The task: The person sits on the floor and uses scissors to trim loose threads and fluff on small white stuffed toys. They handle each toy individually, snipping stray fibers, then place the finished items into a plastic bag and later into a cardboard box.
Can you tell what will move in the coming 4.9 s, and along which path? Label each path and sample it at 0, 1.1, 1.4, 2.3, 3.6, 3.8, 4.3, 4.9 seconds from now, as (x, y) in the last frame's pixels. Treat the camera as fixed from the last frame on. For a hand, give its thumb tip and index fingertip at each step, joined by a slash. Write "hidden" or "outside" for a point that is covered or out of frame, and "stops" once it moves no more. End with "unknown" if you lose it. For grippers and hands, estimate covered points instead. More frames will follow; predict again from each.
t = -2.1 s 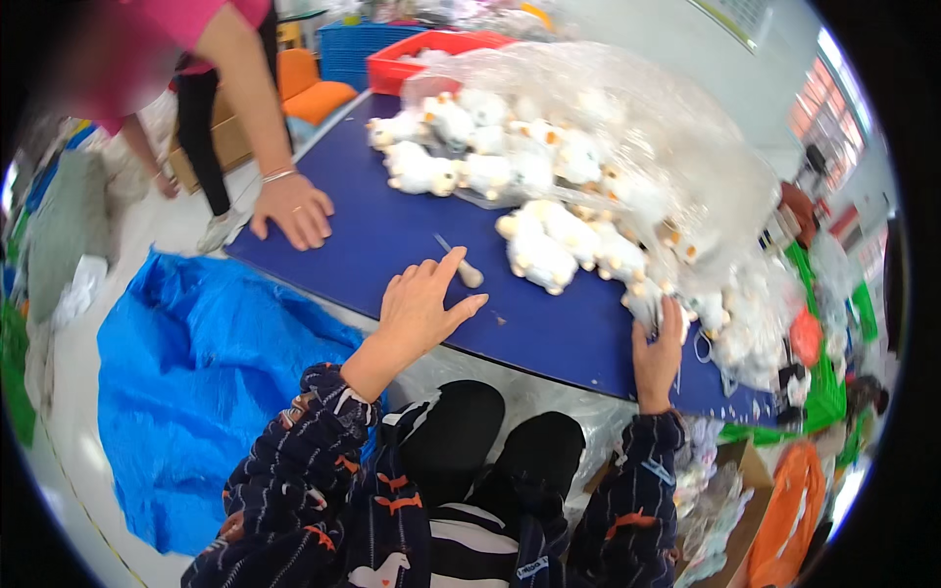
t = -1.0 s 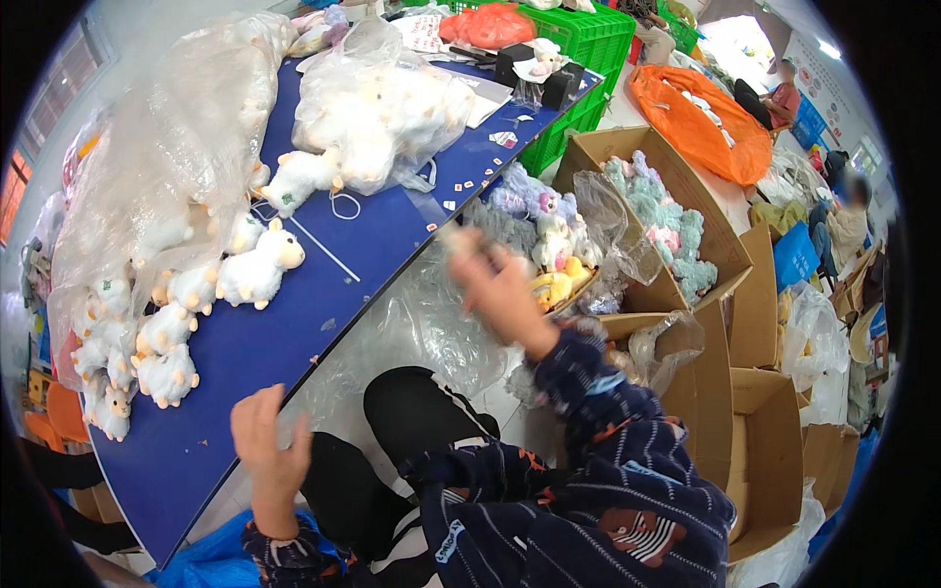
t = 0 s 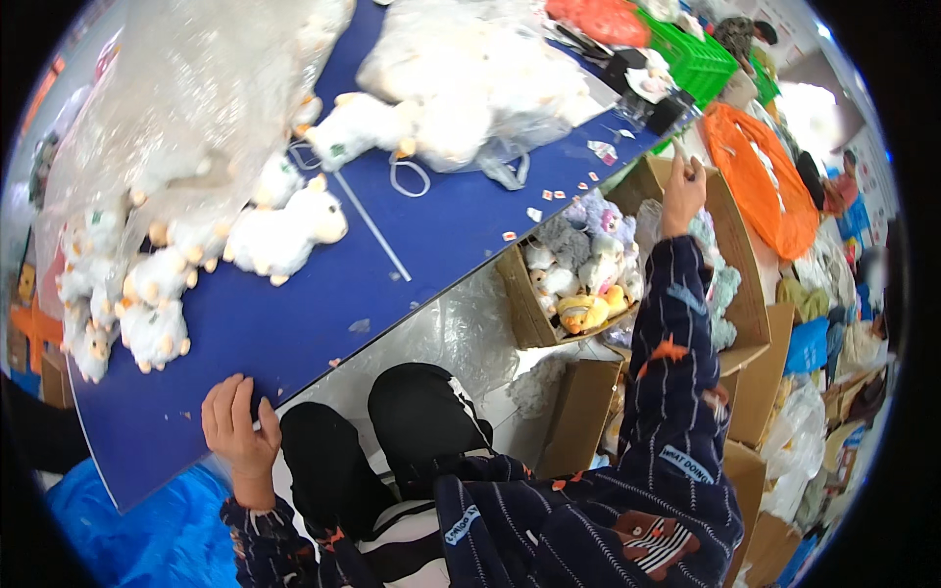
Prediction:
dark thread snips: (691, 169) (494, 59) (467, 84) (342, 229) (197, 271) (196, 274) (261, 305) (338, 395)
small clear bag of plush toys: (470, 81) (419, 44) (456, 53) stops
left hand: (257, 399)/(246, 382) (258, 394)/(246, 381) (261, 392)/(249, 378) (285, 380)/(269, 372) (374, 448)/(372, 445) (368, 454)/(367, 450) (263, 539)/(256, 535) (154, 496)/(149, 494)
right hand: (676, 155)/(688, 159) (477, 62)/(482, 51) (555, 99)/(568, 85) (320, 238)/(310, 216) (185, 291)/(192, 261) (183, 290)/(192, 266) (242, 319)/(243, 295) (319, 409)/(321, 398)

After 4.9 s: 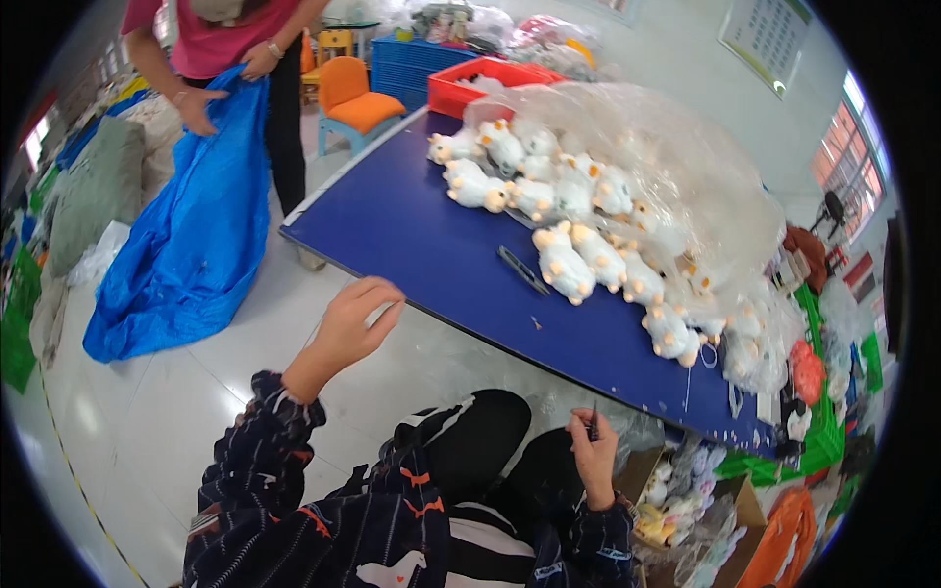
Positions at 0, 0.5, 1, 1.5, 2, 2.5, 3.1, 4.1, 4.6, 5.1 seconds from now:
dark thread snips: (594, 423) (575, 456) (577, 452) (624, 485) (611, 533) (659, 496) (672, 481) hidden hidden hidden
grey metal thread snips: (522, 269) (538, 287) (585, 340) (622, 375) (616, 352) (601, 336) (599, 326) (589, 420) (548, 442) (524, 427)
large blue tarp bag: (188, 243) (188, 243) (188, 243) (188, 243) (188, 243) (188, 243) (188, 243) (188, 243) (188, 243) (226, 344)
left hand: (397, 307)/(398, 301) (506, 278)/(522, 274) (571, 348)/(573, 350) (589, 352)/(593, 356) (596, 330)/(598, 323) (579, 309)/(584, 310) (569, 311)/(571, 307) (579, 430)/(595, 419) (311, 431)/(306, 422) (295, 433)/(273, 408)
right hand: (574, 419)/(573, 415) (559, 452)/(557, 448) (560, 449)/(555, 446) (623, 474)/(614, 466) (626, 526)/(624, 519) (659, 490)/(668, 490) (657, 483)/(676, 484) (560, 435)/(566, 426) (536, 446)/(536, 446) (513, 433)/(512, 435)

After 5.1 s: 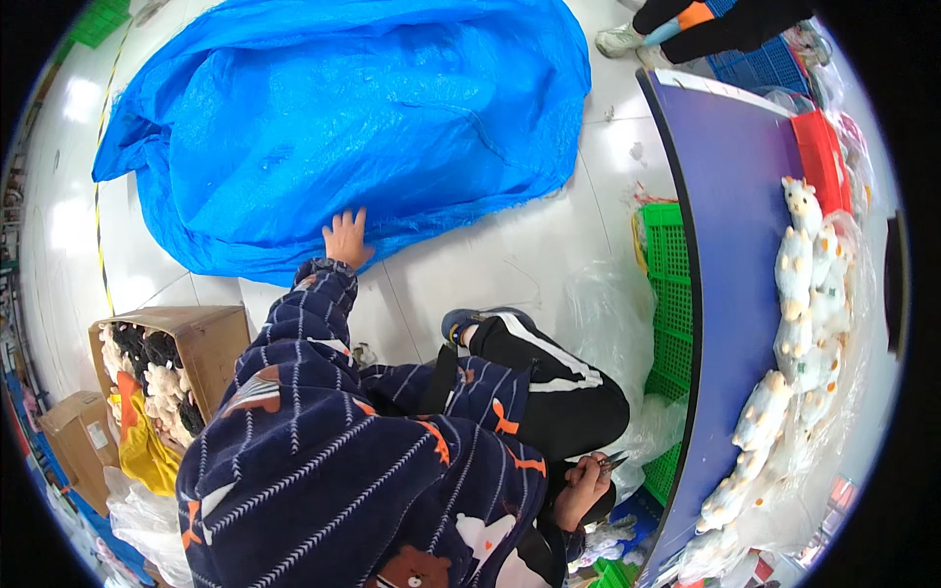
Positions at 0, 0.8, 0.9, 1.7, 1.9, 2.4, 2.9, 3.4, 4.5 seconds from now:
grey metal thread snips: (606, 465) (601, 462) (607, 466) hidden hidden hidden hidden (615, 545) (637, 539)
large blue tarp bag: (346, 132) (368, 166) (381, 166) (387, 169) (388, 182) (399, 140) (409, 167) stops
white plush goat: (723, 503) (723, 503) (723, 503) (723, 489) (720, 493) (715, 510) (675, 498) (646, 500) (617, 509)
left hand: (365, 255)/(356, 215) (410, 300)/(413, 296) (414, 300)/(417, 296) (429, 334)/(426, 321) (449, 319)/(456, 306) (409, 327)/(404, 296) (614, 441)/(600, 451) (638, 511)/(643, 492) (595, 512)/(621, 498)
right hand: (593, 458)/(591, 459) (593, 455)/(595, 445) (601, 461)/(604, 450) (716, 493)/(733, 496) (712, 498)/(729, 500) (710, 515)/(724, 519) (670, 525)/(677, 501) (615, 526)/(646, 526) (640, 526)/(640, 515)

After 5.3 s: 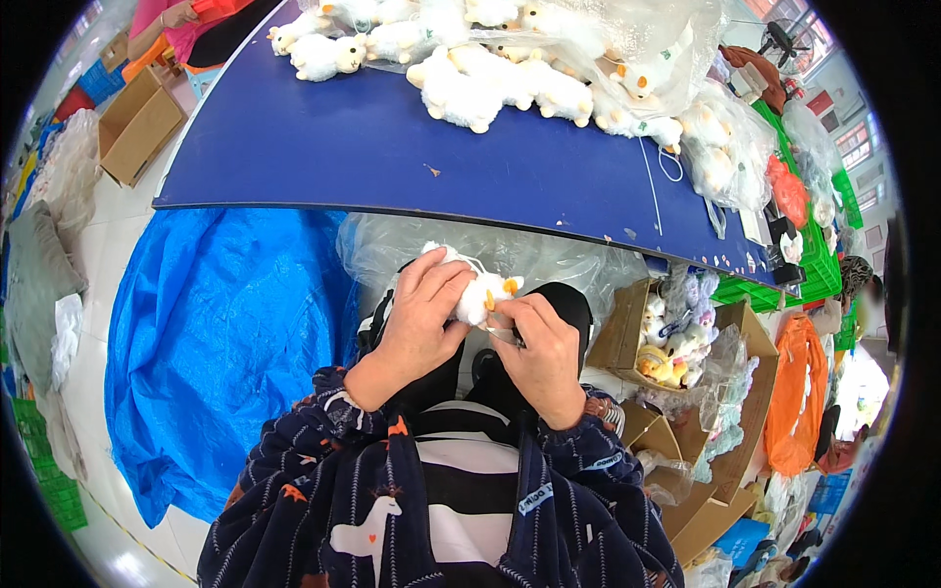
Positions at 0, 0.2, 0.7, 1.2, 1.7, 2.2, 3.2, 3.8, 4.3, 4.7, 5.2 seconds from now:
grey metal thread snips: (503, 332) (532, 337) (521, 316) (506, 320) (504, 321) (556, 298) (519, 141) (510, 282) (535, 298) (534, 291) (520, 340)
white plush goat: (478, 290) (488, 298) (489, 306) (489, 315) (488, 317) (483, 320) (240, 348) stops
white plush goat: (454, 91) (454, 91) (454, 91) (454, 91) (454, 91) (454, 91) (454, 91) (436, 231) (468, 316) (472, 318) (445, 289)
left hand: (460, 316)/(471, 275) (467, 324)/(478, 279) (470, 333)/(482, 284) (466, 339)/(485, 290) (469, 340)/(485, 294) (481, 341)/(487, 310) (227, 308)/(199, 284) (433, 262)/(438, 223) (476, 340)/(469, 296) (477, 339)/(480, 307) (442, 292)/(458, 274)
right hand: (494, 332)/(500, 308) (485, 348)/(494, 342) (516, 335)/(527, 290) (508, 337)/(514, 304) (507, 337)/(513, 307) (529, 306)/(530, 280) (502, 146)/(514, 122) (471, 289)/(478, 241) (494, 299)/(492, 292) (502, 294)/(494, 286) (488, 336)/(494, 308)

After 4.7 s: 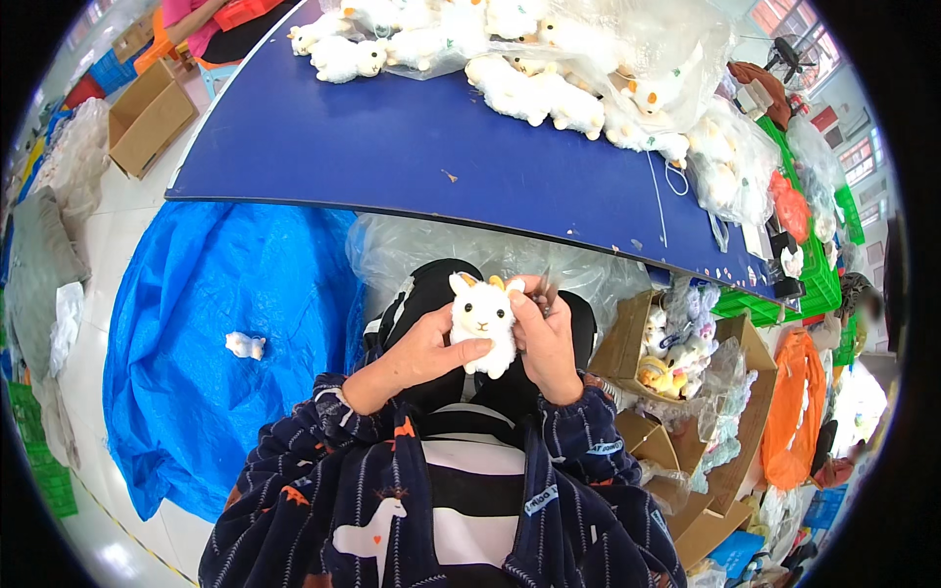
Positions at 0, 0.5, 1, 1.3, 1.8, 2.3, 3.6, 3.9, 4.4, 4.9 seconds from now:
grey metal thread snips: (543, 297) (528, 344) (519, 323) (514, 331) (505, 344) (482, 356) (555, 236) (527, 317) (549, 319) (497, 313)
white plush goat: (484, 320) (459, 292) (459, 303) (452, 291) (438, 286) (446, 283) (217, 259) stops
white plush goat: (509, 88) (509, 88) (509, 88) (509, 88) (509, 88) (509, 88) (462, 195) (449, 250) (464, 268) (464, 268)
left hand: (486, 342)/(490, 311) (453, 295)/(468, 279) (440, 280)/(471, 281) (418, 267)/(461, 265) (433, 293)/(440, 261) (445, 298)/(444, 268) (420, 219)/(446, 205) (426, 244)/(458, 234) (440, 254)/(474, 247) (440, 254)/(473, 248)
right hand: (513, 298)/(505, 291) (497, 339)/(504, 312) (493, 320)/(496, 300) (510, 325)/(515, 310) (483, 337)/(489, 322) (468, 344)/(468, 329) (516, 226)/(517, 220) (489, 307)/(499, 285) (514, 329)/(500, 326) (493, 328)/(507, 292)

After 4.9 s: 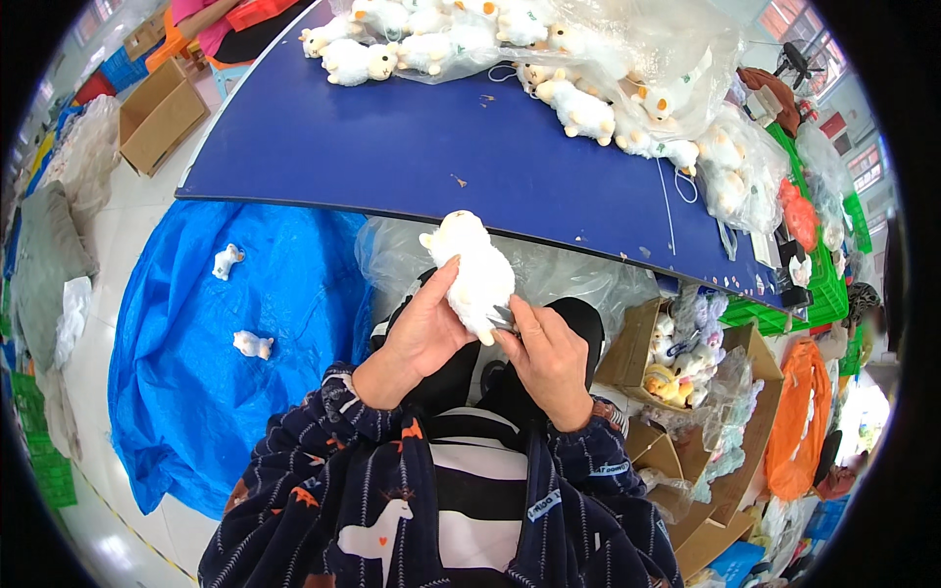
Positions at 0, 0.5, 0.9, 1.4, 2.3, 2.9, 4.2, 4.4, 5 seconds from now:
grey metal thread snips: (504, 319) (500, 323) (504, 333) (543, 340) (594, 300) (532, 343) (561, 329) (507, 351) (622, 155)
white plush goat: (472, 273) (473, 277) (477, 278) (475, 295) (493, 350) (462, 300) (457, 307) (449, 310) (269, 295)
left hand: (449, 259)/(481, 253) (455, 266)/(484, 258) (464, 274)/(487, 264) (477, 309)/(484, 286) (488, 366)/(501, 330) (431, 298)/(456, 267) (434, 286)/(473, 283) (445, 301)/(468, 284) (255, 298)/(230, 281)
right hand: (500, 334)/(515, 298) (499, 337)/(512, 308) (503, 344)/(522, 313) (512, 335)/(518, 325) (567, 281)/(577, 271) (517, 317)/(506, 307) (519, 349)/(518, 322) (479, 351)/(486, 320) (606, 151)/(617, 136)

